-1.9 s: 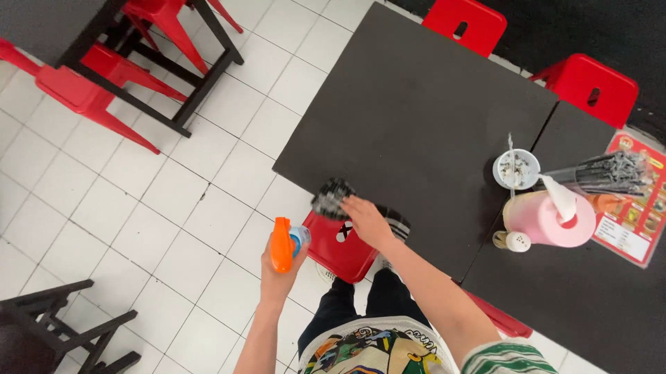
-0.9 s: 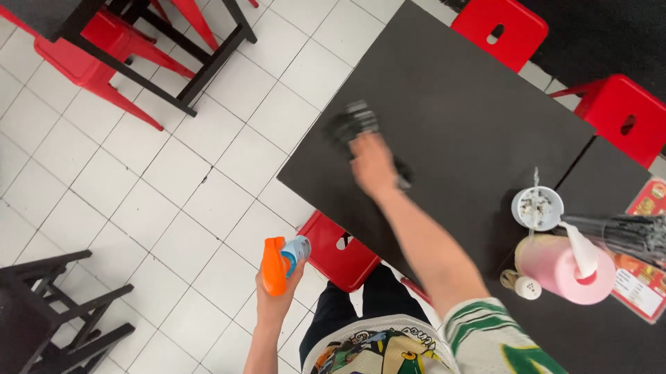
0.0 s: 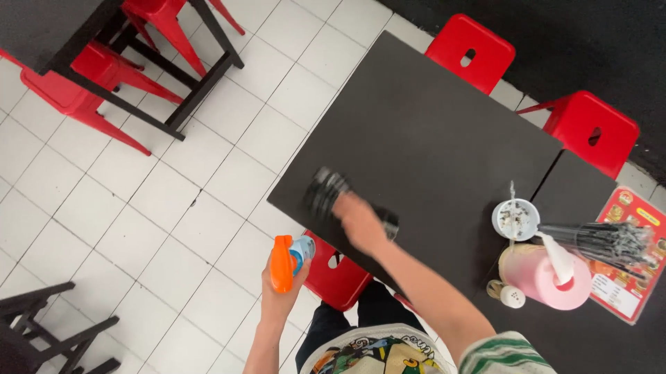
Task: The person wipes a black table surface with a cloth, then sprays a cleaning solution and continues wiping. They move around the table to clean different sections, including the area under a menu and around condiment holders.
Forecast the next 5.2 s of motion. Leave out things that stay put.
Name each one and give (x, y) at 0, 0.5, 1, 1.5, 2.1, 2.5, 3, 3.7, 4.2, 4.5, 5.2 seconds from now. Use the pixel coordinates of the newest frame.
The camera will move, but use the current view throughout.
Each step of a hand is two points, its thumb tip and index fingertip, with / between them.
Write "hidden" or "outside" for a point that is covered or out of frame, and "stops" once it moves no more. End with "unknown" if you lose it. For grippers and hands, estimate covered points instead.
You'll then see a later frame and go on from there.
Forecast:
black plaid cloth: (337, 199) (451, 162) (350, 207) (405, 111) (346, 173) (316, 235) (421, 230) (429, 262) (372, 254) (434, 301) (537, 355)
blue spray bottle with orange trigger: (291, 258) (301, 252) (310, 239) (322, 232) (269, 283) (277, 290) (258, 310) (256, 313) (289, 307) (326, 311) (435, 363)
left hand: (309, 262)/(296, 248) (319, 255)/(306, 249) (328, 241)/(313, 235) (340, 234)/(321, 223) (290, 277)/(262, 267) (295, 288)/(271, 274) (277, 311)/(266, 300) (272, 320)/(258, 292) (305, 319)/(294, 285) (342, 327)/(333, 291) outside/(440, 344)
right hand: (345, 222)/(333, 208) (449, 177)/(452, 161) (364, 225)/(349, 213) (405, 137)/(402, 115) (357, 184)/(344, 175) (335, 246)/(314, 237) (423, 248)/(425, 232) (425, 279)/(431, 265) (377, 277)/(370, 259) (430, 325)/(436, 308) outside/(542, 366)

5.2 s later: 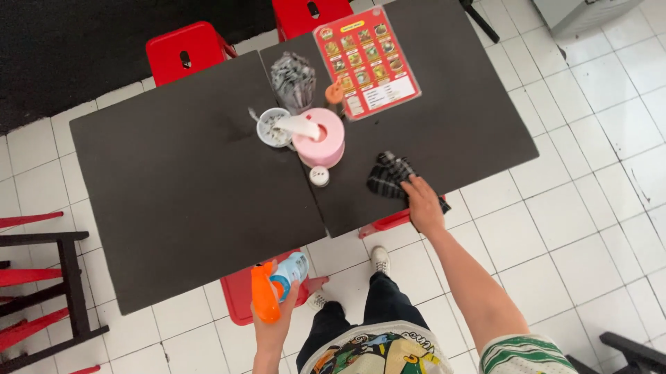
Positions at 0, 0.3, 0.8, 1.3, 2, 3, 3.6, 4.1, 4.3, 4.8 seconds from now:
black plaid cloth: (396, 180) (425, 154) (413, 184) (403, 174) (415, 169) (385, 183) (375, 197) (313, 227) (296, 230) (258, 253)
blue spray bottle with orange trigger: (278, 283) (323, 258) (355, 239) (368, 225) (333, 248) (301, 244) (238, 268) (222, 279) (212, 298) (189, 364)
left hand: (297, 284)/(276, 265) (340, 259)/(315, 240) (373, 239)/(355, 234) (387, 225)/(366, 213) (351, 246)/(324, 236) (319, 242)/(292, 231) (257, 264)/(228, 255) (240, 277)/(213, 267) (230, 295)/(204, 282) (210, 354)/(181, 348)
right hand: (413, 194)/(405, 182) (428, 176)/(424, 161) (431, 193)/(419, 184) (424, 191)/(410, 181) (419, 192)/(416, 176) (395, 203)/(389, 188) (396, 210)/(386, 193) (332, 247)/(321, 231) (321, 239)/(307, 228) (283, 254)/(264, 251)

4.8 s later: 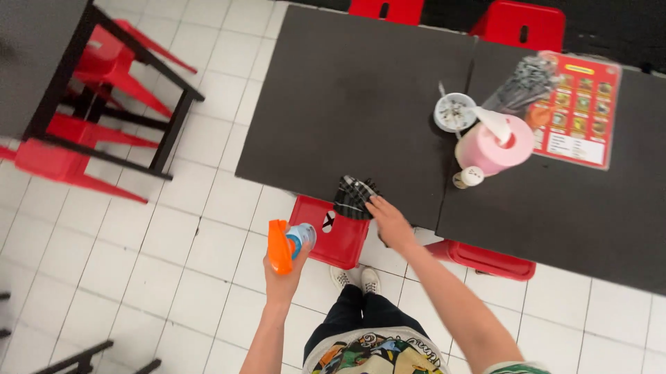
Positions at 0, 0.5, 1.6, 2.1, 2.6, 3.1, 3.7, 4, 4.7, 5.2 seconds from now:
black plaid cloth: (359, 201) (388, 173) (323, 160) (341, 157) (323, 151) (263, 125) (280, 124) (281, 135) (285, 138) (287, 133)
blue spray bottle with orange trigger: (290, 243) (264, 276) (152, 289) (129, 266) (106, 194) (95, 123) (137, 46) (139, 29) (225, 0) (295, 29)
left hand: (311, 247)/(290, 227) (282, 273)/(265, 260) (166, 289)/(157, 274) (140, 265)/(130, 251) (115, 193)/(113, 183) (101, 124)/(105, 114) (138, 53)/(148, 40) (138, 37)/(150, 25) (220, 10)/(234, 2) (286, 41)/(302, 31)
right hand: (377, 215)/(366, 202) (400, 195)/(396, 177) (332, 179)/(331, 162) (338, 179)/(341, 165) (322, 173)/(327, 166) (261, 141)/(265, 127) (272, 138)/(279, 128) (279, 151)/(286, 140) (270, 150)/(281, 145) (271, 141)/(280, 137)

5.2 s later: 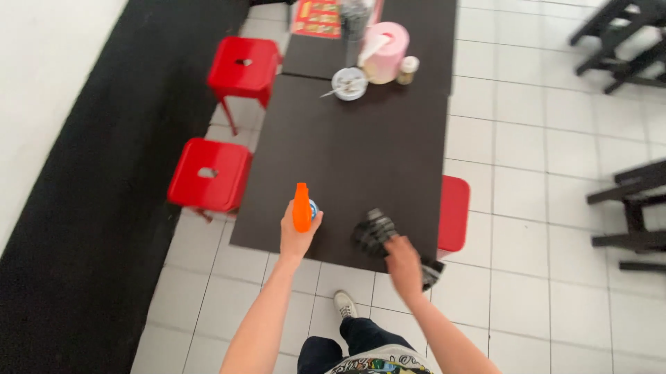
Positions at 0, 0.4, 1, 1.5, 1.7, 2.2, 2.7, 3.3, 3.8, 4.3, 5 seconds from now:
black plaid cloth: (380, 237) (402, 241) (367, 250) (348, 245) (373, 248) (332, 243) (402, 242) (307, 238) (351, 234) (352, 239) (280, 236)
blue spray bottle with orange trigger: (305, 209) (322, 172) (314, 161) (318, 151) stops
left hand: (322, 215)/(305, 203) (338, 172)/(320, 161) (331, 166)/(313, 150) (328, 159)/(316, 140) (330, 161)/(313, 140) (290, 211)/(279, 199) (287, 234)/(290, 226) (242, 237)/(247, 232) (225, 237)/(232, 233) (224, 237)/(231, 232) (219, 245)/(227, 241)
right hand: (390, 253)/(388, 242) (413, 257)/(412, 244) (381, 264)/(377, 254) (358, 267)/(359, 251) (387, 267)/(386, 254) (334, 261)/(337, 245) (400, 259)/(410, 252) (315, 253)/(311, 239) (345, 251)/(351, 238) (356, 260)/(356, 245) (294, 250)/(285, 240)

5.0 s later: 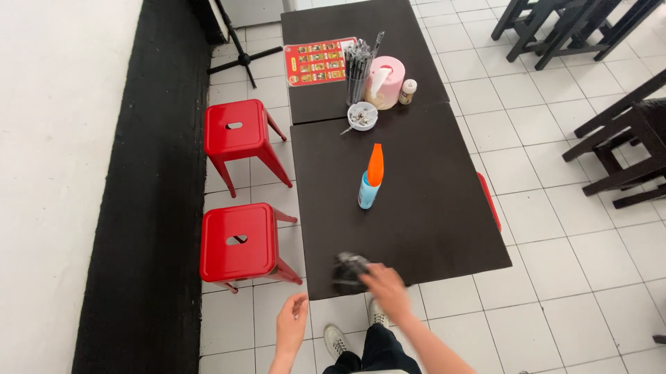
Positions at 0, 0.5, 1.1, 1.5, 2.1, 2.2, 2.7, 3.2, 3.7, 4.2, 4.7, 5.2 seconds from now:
black plaid cloth: (355, 273) (372, 258) (403, 258) (313, 281) (370, 262) (348, 265) (366, 269) (312, 282) (404, 256) (319, 285) (452, 247) (381, 270)
left hand: (305, 303)/(307, 296) (305, 306)/(308, 300) (302, 303)/(306, 297) (298, 303)/(300, 299) (295, 305)/(298, 300) (296, 305)/(298, 300) (289, 304)/(292, 300) (297, 300)/(300, 296) (298, 301)/(301, 295) (303, 300)/(305, 296) (304, 302)/(306, 299) (328, 287)/(331, 284)
right hand: (374, 282)/(362, 275) (377, 280)/(374, 265) (409, 276)/(409, 261) (323, 295)/(312, 283) (380, 277)/(376, 266) (358, 281)/(353, 269) (382, 281)/(373, 271) (322, 293)/(312, 282) (410, 275)/(411, 260) (335, 296)/(321, 286) (452, 265)/(458, 251) (400, 288)/(391, 272)

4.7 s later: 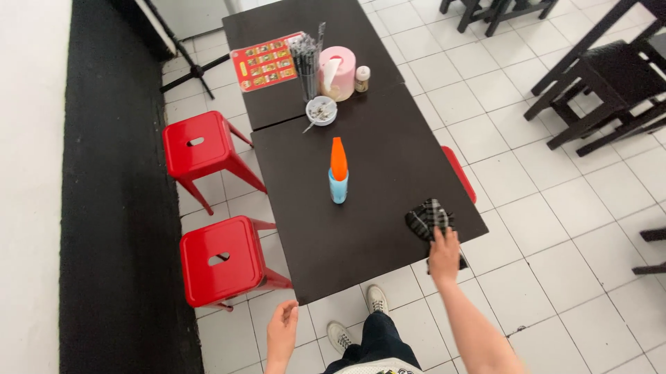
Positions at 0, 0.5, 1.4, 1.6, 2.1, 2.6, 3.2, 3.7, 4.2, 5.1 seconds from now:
black plaid cloth: (431, 223) (367, 260) (434, 216) (442, 193) (432, 216) (418, 208) (400, 212) (333, 253) (306, 273) (295, 262)
left hand: (294, 308)/(297, 304) (315, 288)/(318, 284) (329, 263)/(331, 260) (331, 264)/(332, 262) (334, 266)/(336, 262) (323, 273)/(325, 269) (277, 287)/(281, 282) (255, 286)/(260, 282) (246, 288)/(252, 285) (233, 295)/(239, 291)
right hand: (434, 241)/(437, 227) (388, 273)/(376, 259) (449, 229)/(442, 216) (449, 207)/(448, 192) (445, 232)/(441, 218) (426, 226)/(424, 212) (403, 231)/(406, 216) (353, 262)/(339, 253) (314, 284)/(304, 272) (307, 263)/(291, 257)

